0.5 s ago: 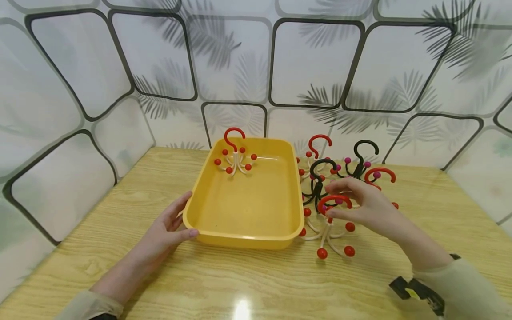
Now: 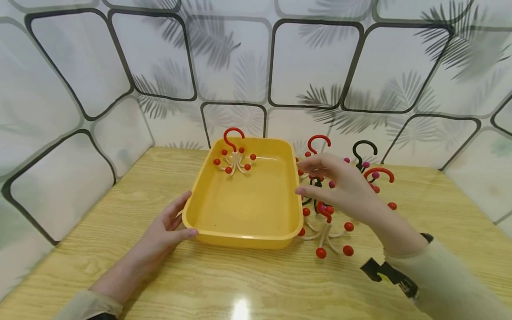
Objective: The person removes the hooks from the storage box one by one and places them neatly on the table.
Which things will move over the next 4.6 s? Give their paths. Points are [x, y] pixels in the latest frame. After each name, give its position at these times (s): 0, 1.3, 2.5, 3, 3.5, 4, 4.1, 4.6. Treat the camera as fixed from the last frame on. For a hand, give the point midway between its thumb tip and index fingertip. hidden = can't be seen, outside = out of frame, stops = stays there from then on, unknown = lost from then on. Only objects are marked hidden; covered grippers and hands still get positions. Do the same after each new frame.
cream multi-prong hanger with red hook and red ball tips: [234, 155] [234, 155] [228, 167] [225, 166] [227, 176] [265, 210] [276, 213] [354, 232]
right hand: [297, 180] [234, 143] [228, 162] [225, 161] [226, 172] [265, 201] [276, 206] [353, 221]

